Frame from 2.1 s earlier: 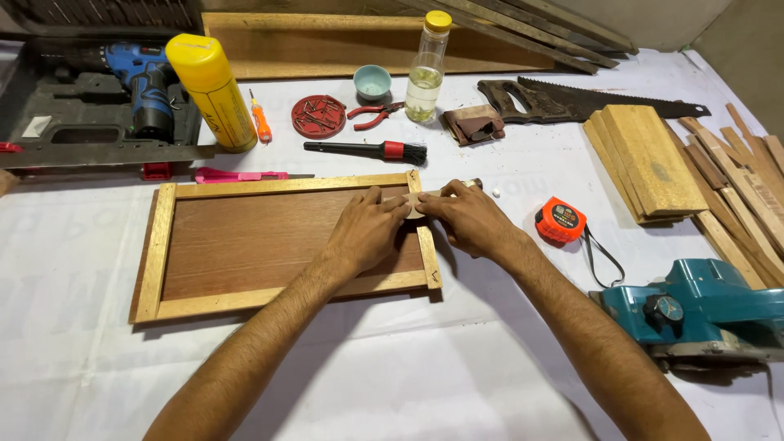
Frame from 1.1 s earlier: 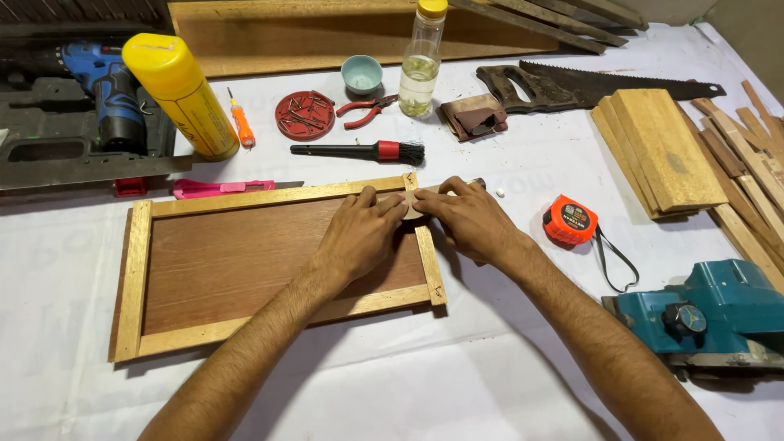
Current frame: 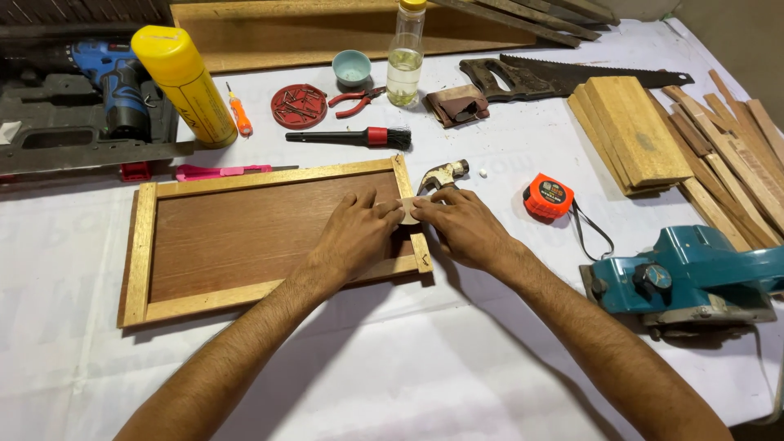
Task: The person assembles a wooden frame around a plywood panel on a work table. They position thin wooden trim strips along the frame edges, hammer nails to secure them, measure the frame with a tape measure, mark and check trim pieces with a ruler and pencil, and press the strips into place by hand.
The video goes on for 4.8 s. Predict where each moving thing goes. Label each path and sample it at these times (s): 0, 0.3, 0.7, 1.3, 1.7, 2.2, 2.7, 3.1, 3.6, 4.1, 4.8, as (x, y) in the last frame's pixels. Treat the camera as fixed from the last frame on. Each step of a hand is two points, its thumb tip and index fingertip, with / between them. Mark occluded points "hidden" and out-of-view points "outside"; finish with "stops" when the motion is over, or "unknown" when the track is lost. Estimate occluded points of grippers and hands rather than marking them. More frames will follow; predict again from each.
folded tan sandpaper: (409, 211) (401, 181) (402, 180) (409, 215) (403, 189) (425, 187) (537, 150) (538, 148) (522, 159) stops
left hand: (381, 232)/(396, 210) (375, 204)/(389, 179) (372, 203)/(388, 180) (383, 241)/(394, 224) (378, 206)/(389, 193) (401, 183)/(396, 186) (517, 144)/(498, 145) (527, 135)/(502, 142) (486, 143)/(474, 128) (367, 174)/(362, 152) (348, 168)/(349, 166)
right hand: (435, 229)/(416, 214) (428, 200)/(407, 180) (430, 197)/(407, 180) (451, 233)/(420, 220) (438, 199)/(411, 188) (453, 193)/(437, 186) (566, 131)/(573, 132) (569, 131)/(571, 130) (555, 141)/(562, 132) (420, 160)/(423, 140) (405, 186)/(408, 164)

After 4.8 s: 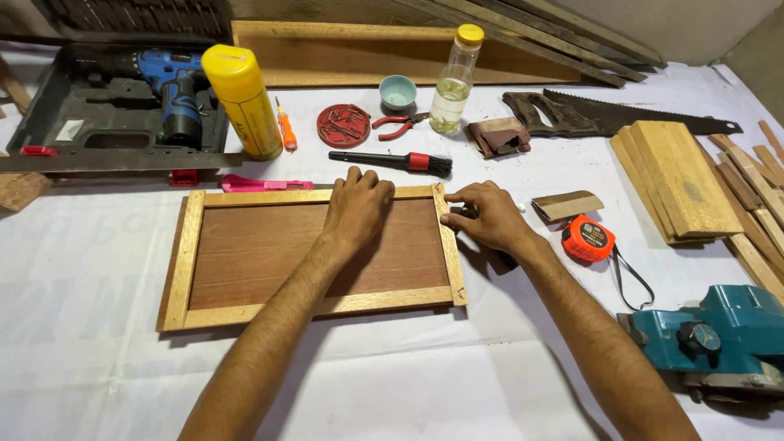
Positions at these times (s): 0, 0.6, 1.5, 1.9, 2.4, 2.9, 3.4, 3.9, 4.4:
claw hammer: (490, 247) (490, 247) (490, 247) (490, 247) (490, 247) (490, 247) (490, 247) (492, 231) (494, 214)
small metal nail: hidden hidden hidden hidden hidden (381, 105) (395, 132) (364, 137) (465, 192)
left hand: (385, 198)/(386, 195) (365, 207)/(367, 181) (320, 138)/(320, 131) (344, 125)/(347, 122) (349, 130)/(351, 113) (381, 111)/(378, 109) (395, 133)/(387, 112) (362, 136)/(355, 117) (467, 198)/(463, 184)
right hand: (442, 222)/(446, 200) (439, 213)/(440, 188) (366, 146)/(372, 143) (362, 135)/(367, 122) (369, 126)/(370, 115) (381, 109)/(379, 110) (403, 135)/(405, 149) (405, 138)/(394, 151) (494, 228)/(514, 211)

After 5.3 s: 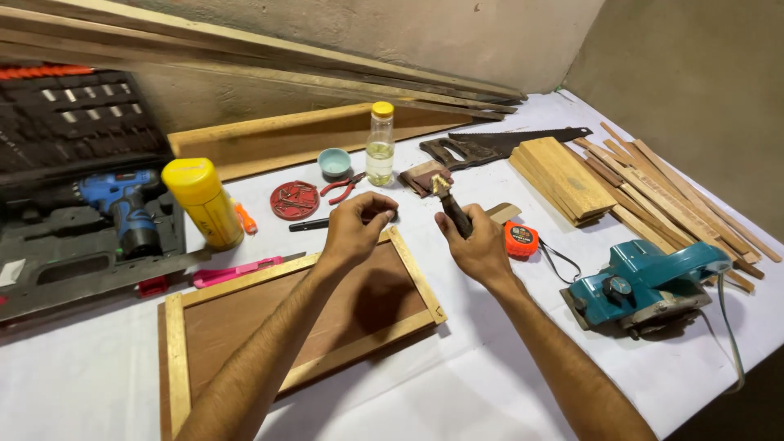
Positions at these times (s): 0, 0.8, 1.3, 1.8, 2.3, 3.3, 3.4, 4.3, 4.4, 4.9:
claw hammer: (451, 206) (220, 226) (218, 241) (212, 275) (210, 277) (213, 278) (214, 278) (200, 246) (203, 261) (204, 242)
short pale wooden trim strip: (178, 365) (178, 365) (178, 365) (196, 355) (200, 352) (195, 354) (197, 353) (196, 355) (199, 354) (204, 348)
small metal nail: (393, 213) (97, 286) (124, 288) (146, 290) (164, 291) hidden hidden (164, 298) stops
left hand: (391, 213)/(392, 206) (121, 281)/(121, 277) (168, 332)/(165, 319) (171, 336)/(171, 334) (174, 299)/(178, 288) (171, 298)/(174, 289) (177, 297)/(178, 289) (185, 294)/(181, 291) (184, 295)/(182, 290) (194, 304)/(187, 290)
right hand: (438, 216)/(458, 227) (201, 234)/(207, 246) (195, 259)/(207, 261) (182, 322)/(205, 275) (179, 325)/(211, 279) (181, 321)/(215, 280) (183, 320)/(215, 279) (168, 271)/(178, 246) (177, 285)/(185, 260) (175, 266)/(186, 246)

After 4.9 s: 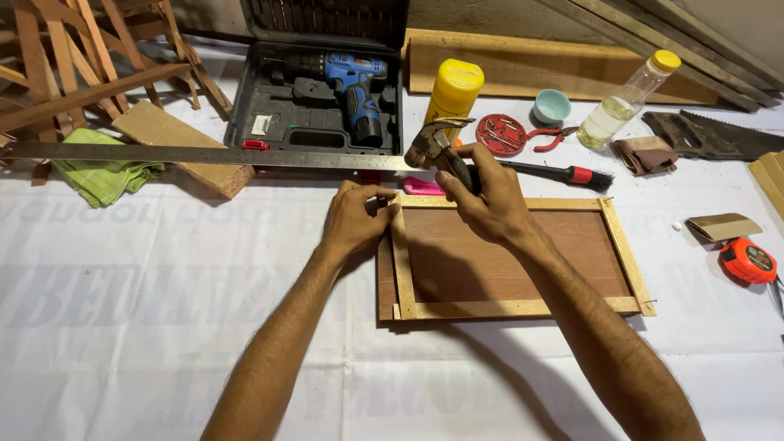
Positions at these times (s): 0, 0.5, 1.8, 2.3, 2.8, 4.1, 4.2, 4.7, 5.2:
claw hammer: (451, 159) (420, 188) (430, 172) (445, 177) (552, 212) (710, 315) (713, 307) (711, 321) (711, 321)
short pale wooden trim strip: (402, 257) (398, 261) (396, 255) (396, 254) (380, 253) stops
left hand: (398, 213)/(391, 197) (393, 212)/(383, 186) (398, 205)/(378, 185) (394, 207)/(378, 184) (429, 159)/(407, 162) (685, 314)/(699, 291) (683, 307)/(695, 281) (517, 270)/(519, 234) (358, 257)/(345, 236)
right hand: (442, 176)/(451, 160) (416, 206)/(427, 188) (423, 188)/(431, 171) (443, 195)/(452, 182) (560, 233)/(571, 220) (740, 324)/(772, 310) (736, 313)/(760, 297) (581, 265)/(599, 246) (464, 342)/(441, 259)

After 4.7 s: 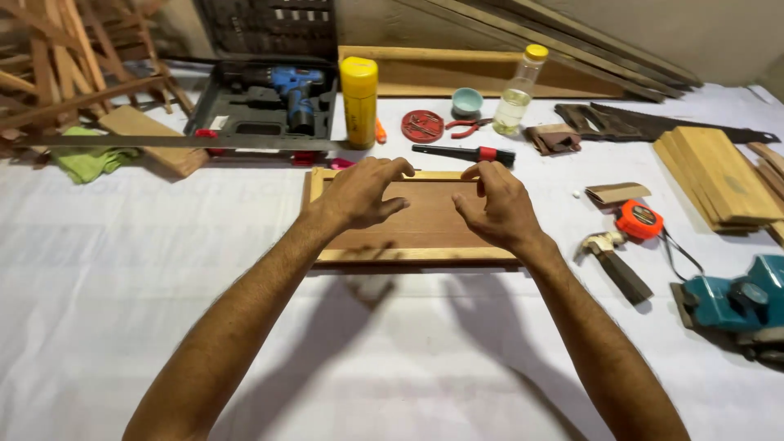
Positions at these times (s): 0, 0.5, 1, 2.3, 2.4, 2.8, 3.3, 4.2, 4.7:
short pale wooden trim strip: (315, 196) (315, 196) (315, 196) (334, 201) (334, 201) (335, 199) (325, 194) stops
left hand: (407, 204)/(407, 176) (296, 211)/(289, 198) (306, 215)/(301, 207) (329, 248)/(321, 227) (330, 247)/(321, 230) (328, 242)/(319, 233) (309, 240)/(306, 230) (405, 158)/(402, 140) (422, 137)/(422, 130)
right hand: (456, 197)/(468, 181) (380, 275)/(363, 210) (391, 267)/(372, 216) (331, 243)/(330, 224) (332, 245)/(332, 224) (334, 245)/(334, 225) (337, 247)/(336, 221) (473, 171)/(478, 149) (454, 134)/(454, 128)

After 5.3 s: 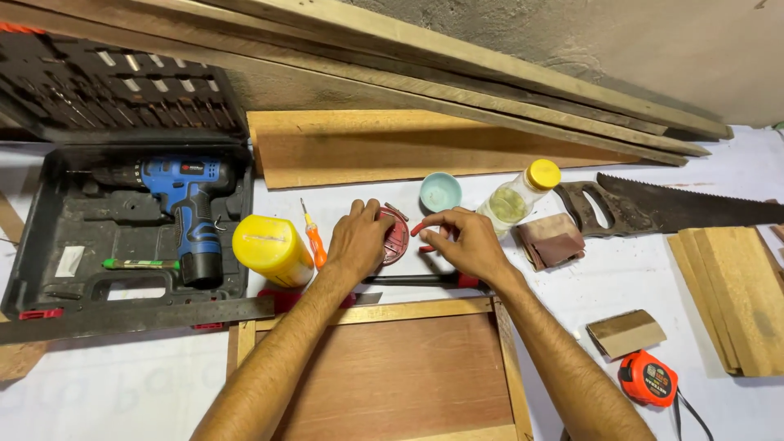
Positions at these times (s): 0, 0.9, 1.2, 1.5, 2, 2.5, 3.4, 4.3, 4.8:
claw hammer: (622, 418) (622, 418) (622, 418) (622, 418) (622, 418) (611, 420) (614, 420) (307, 398) (334, 406)
small metal nail: hidden hidden (419, 254) (434, 290) (544, 399) outside (490, 430) outside outside
left hand: (377, 240)/(390, 223) (399, 235)/(396, 227) (418, 257)/(411, 249) (438, 296)/(427, 275) (538, 406)/(536, 389) outside outside/(489, 423) outside outside
right hand: (423, 235)/(424, 223) (431, 239)/(426, 228) (424, 256)/(425, 252) (436, 294)/(436, 293) (564, 432)/(551, 407) outside/(637, 430) outside outside outside

